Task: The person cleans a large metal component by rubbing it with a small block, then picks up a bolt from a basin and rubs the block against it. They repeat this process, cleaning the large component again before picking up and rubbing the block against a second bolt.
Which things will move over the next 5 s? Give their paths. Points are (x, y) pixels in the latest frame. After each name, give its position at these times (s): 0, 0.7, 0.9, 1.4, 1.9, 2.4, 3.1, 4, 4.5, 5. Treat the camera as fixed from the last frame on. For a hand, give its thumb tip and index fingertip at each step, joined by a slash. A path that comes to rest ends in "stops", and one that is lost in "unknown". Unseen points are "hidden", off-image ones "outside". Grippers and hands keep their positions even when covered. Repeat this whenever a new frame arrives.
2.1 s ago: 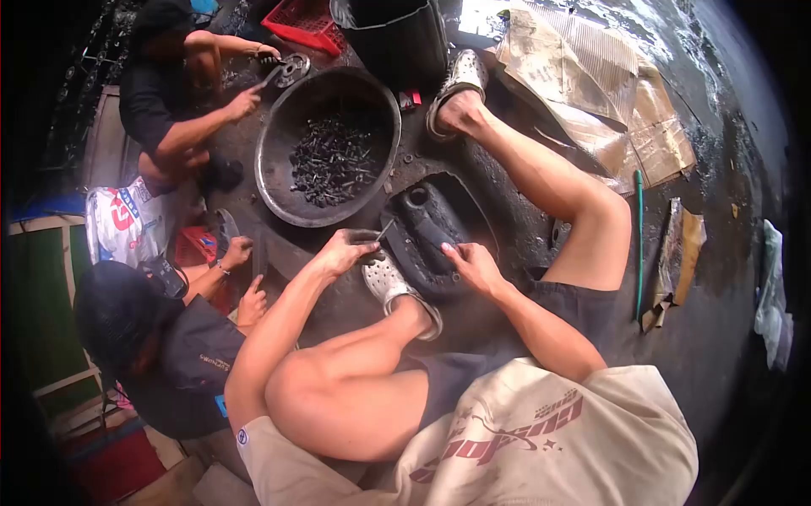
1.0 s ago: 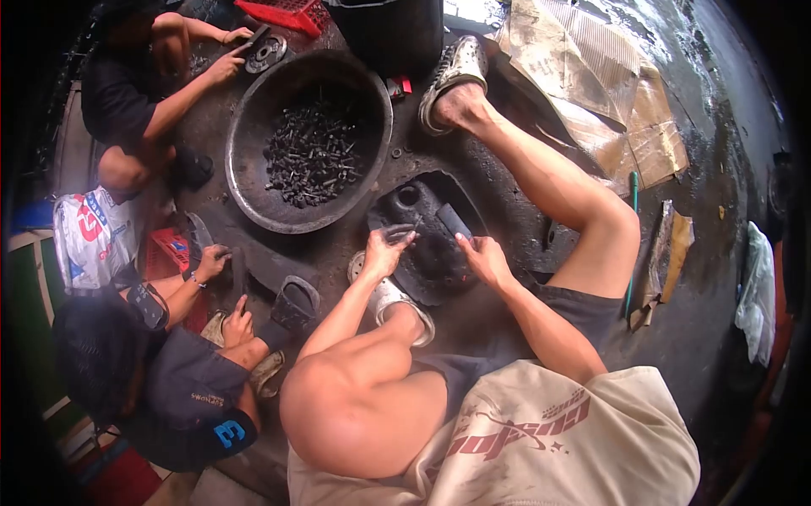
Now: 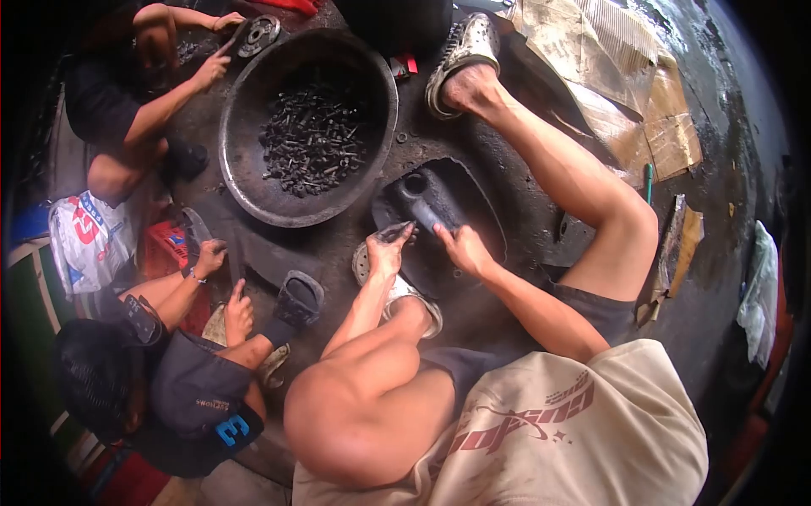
flat dark gray sanding block: (428, 218) (429, 215) (437, 208) (433, 212) (429, 217) (425, 222) (429, 227) (449, 248) (417, 262) (452, 248)
thin metal bolt: (411, 230) (410, 232) (415, 227) (412, 225) (410, 230) hidden hidden (420, 259) (410, 268) (414, 281)
left hand: (413, 227)/(411, 223) (411, 236)/(409, 229) (411, 235)/(410, 229) (411, 223)/(409, 221) (409, 220)/(409, 223) (407, 220)/(411, 226) (441, 253)/(439, 246) (428, 285)/(423, 274) (430, 287)/(426, 270) (430, 297)/(431, 290)
right hand: (436, 227)/(451, 250) (439, 227)/(454, 251) (445, 219)/(459, 238) (442, 221)/(454, 244) (440, 226)/(452, 251) (437, 230)/(453, 255) (449, 239)/(460, 261) (460, 255)/(473, 274) (436, 278)/(454, 287) (455, 262)/(470, 276)

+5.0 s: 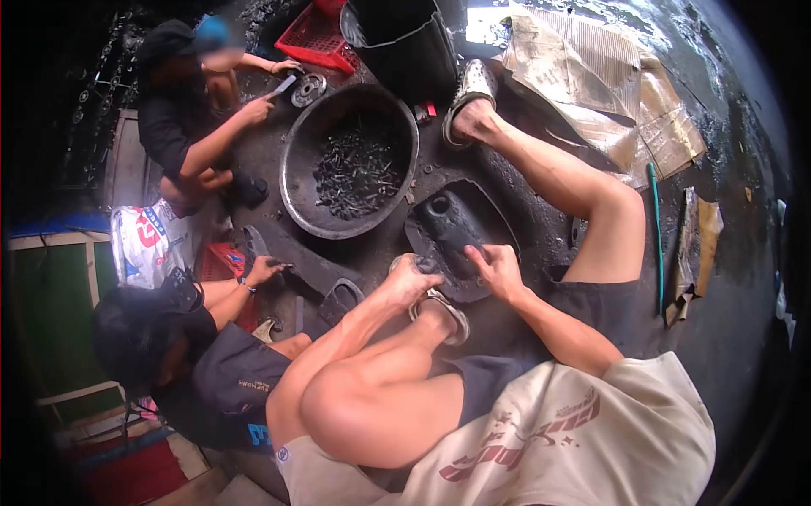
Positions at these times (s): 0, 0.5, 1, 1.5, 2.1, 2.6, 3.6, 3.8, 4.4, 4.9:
flat dark gray sanding block: (461, 242) (441, 257) (457, 277) (466, 263) (473, 283) (482, 267) (473, 269) (474, 262) (472, 256) (478, 244)
thin metal bolt: (428, 266) (421, 267) (426, 256) (433, 257) (407, 231) hidden hidden hidden hidden hidden
left hand: (442, 279)/(442, 273) (426, 275)/(425, 270) (420, 274)/(420, 272) (427, 275)/(427, 272) (420, 241)/(412, 243) (310, 100)/(315, 105) (339, 188)/(333, 188) (342, 169)/(336, 169) (343, 165)/(333, 171) (397, 235)/(395, 233)
right hand: (463, 251)/(479, 267) (449, 262)/(472, 281) (466, 283)/(491, 294) (472, 269)/(502, 287) (479, 287)/(504, 284) (488, 273)/(516, 275) (479, 275)/(506, 277) (479, 270)/(501, 274) (476, 264)/(496, 271) (482, 250)/(500, 268)

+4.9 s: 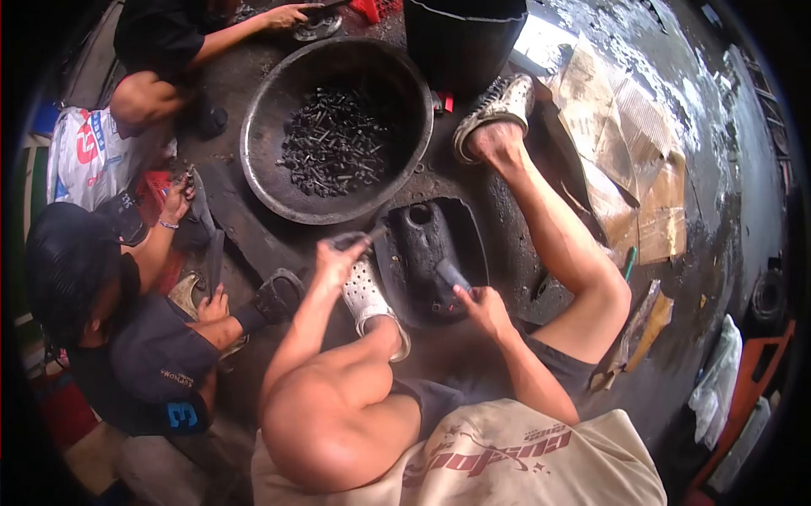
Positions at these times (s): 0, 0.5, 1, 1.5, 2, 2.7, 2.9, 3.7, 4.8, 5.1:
flat dark gray sanding block: (452, 277) (454, 263) (459, 269) (444, 270) (453, 271) (464, 317) (456, 313) (467, 307) (437, 321) (428, 320)
thick dark metal bolt: (373, 237) (406, 271) (397, 282) (416, 281) (423, 303) (424, 313) (427, 314) (434, 315) (411, 305) (407, 303)
left hand: (368, 241)/(366, 236) (387, 271)/(402, 270) (406, 294)/(408, 287) (413, 301)/(423, 262) (415, 334)/(430, 281) (411, 351)/(429, 289) (412, 352)/(429, 293) (420, 351)/(443, 286) (398, 349)/(417, 263) (396, 356)/(414, 261)
right hand: (457, 288)/(466, 308) (458, 278)/(462, 302) (463, 286)/(469, 312) (452, 286)/(463, 309) (458, 287)/(469, 313) (473, 328)/(471, 349) (461, 323)/(460, 342) (472, 322)/(472, 345) (451, 330)/(448, 362) (445, 337)/(439, 368)

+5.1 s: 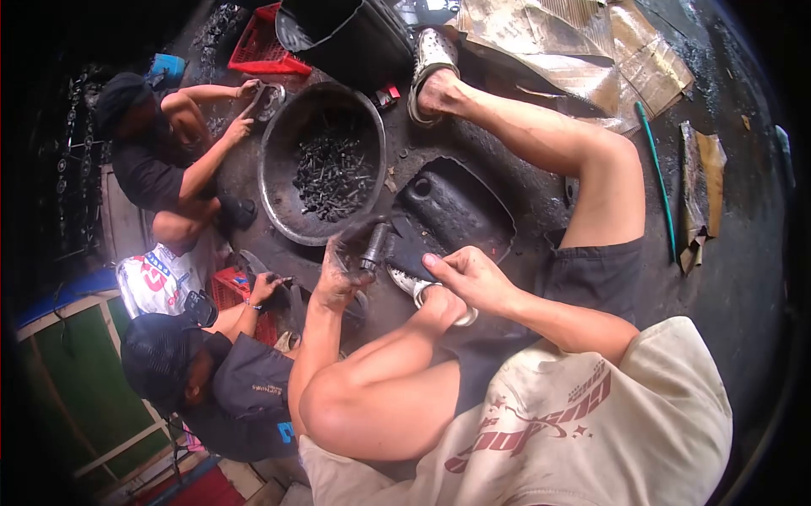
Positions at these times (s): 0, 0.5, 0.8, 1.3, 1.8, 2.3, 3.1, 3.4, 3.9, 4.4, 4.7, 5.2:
flat dark gray sanding block: (409, 254) (380, 227) (398, 248) (435, 238) (452, 233) (461, 226) (422, 231) (422, 230) (428, 251) (417, 253) (427, 247) (426, 255)
thick dark metal bolt: (375, 245) (386, 263) (394, 259) (408, 252) (410, 255) (389, 246) (381, 245) (380, 241) (382, 247) (366, 249) (373, 255) (384, 246)
left hand: (374, 286)/(377, 215) (388, 295)/(380, 228) (388, 297)/(379, 236) (406, 287)/(404, 230) (409, 293)/(407, 233) (403, 276)/(401, 214) (387, 285)/(379, 216) (383, 280)/(378, 213) (378, 281)/(373, 216) (362, 260)/(364, 220) (376, 273)/(375, 222) (387, 287)/(373, 206)
right hand: (426, 261)/(451, 296) (409, 238)/(445, 265) (418, 256)/(444, 274) (438, 243)/(455, 269) (464, 236)/(486, 261) (473, 230)/(497, 262) (438, 245)/(463, 279) (434, 238)/(457, 262) (445, 259)/(460, 279) (429, 258)/(456, 277) (440, 250)/(465, 272) (443, 266)/(469, 283)

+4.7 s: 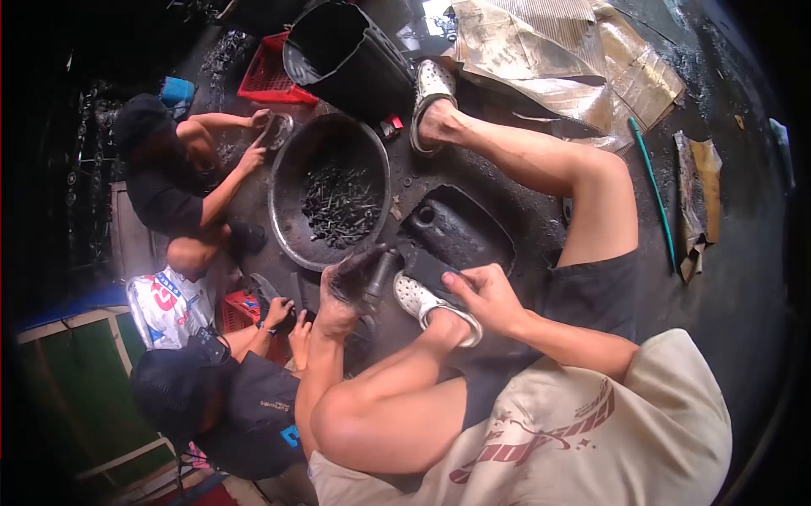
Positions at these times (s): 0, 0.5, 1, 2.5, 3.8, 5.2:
flat dark gray sanding block: (428, 271) (429, 278) (404, 295) (422, 269) (418, 273) (440, 287)
thick dark metal bolt: (379, 278) (388, 271) (377, 274) (391, 270) (388, 275) (394, 294)
left hand: (382, 295)/(380, 248) (392, 308)/(378, 234) (368, 313)/(374, 242) (398, 291)/(394, 255) (396, 307)/(379, 244) (403, 320)/(380, 249)
right hand: (440, 273)/(465, 294) (445, 288)/(470, 304) (421, 302)/(453, 329) (436, 274)/(461, 279) (436, 280)/(464, 286) (447, 299)/(478, 311)

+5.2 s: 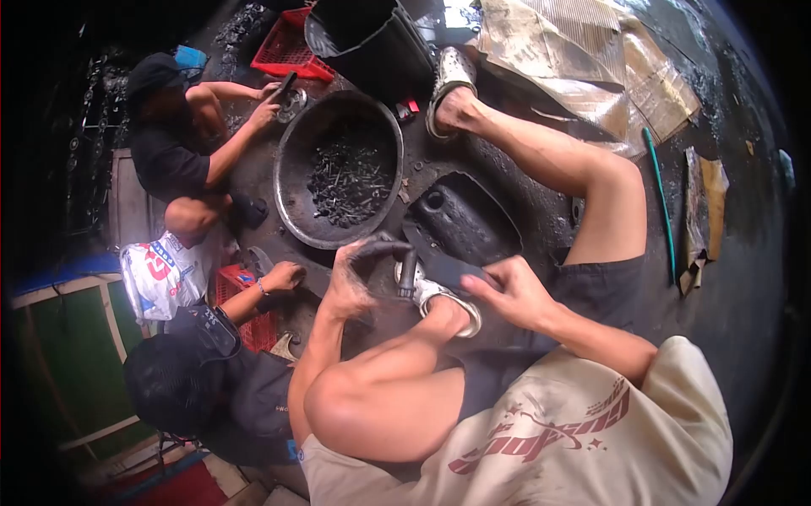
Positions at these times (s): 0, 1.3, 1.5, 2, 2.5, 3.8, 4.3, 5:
flat dark gray sanding block: (452, 271) (445, 270) (419, 257) (446, 270) (474, 266) (432, 272) (436, 269) (428, 256)
thick dark metal bolt: (407, 273) (405, 277) (404, 283) (414, 278) (412, 287) (404, 260) (405, 263) (397, 253)
left hand: (415, 301)/(396, 226) (401, 280)/(391, 208) (411, 307)/(379, 199) (418, 306)/(399, 201) (411, 312)/(396, 206) (406, 301)/(380, 222) (405, 294)/(397, 237) (407, 285)/(379, 215)
right hand: (460, 282)/(488, 298) (459, 282)/(494, 297) (443, 268)/(480, 285) (463, 281)/(499, 291) (478, 274)/(516, 285) (449, 283)/(480, 292) (453, 278)/(483, 285) (447, 264)/(478, 266)

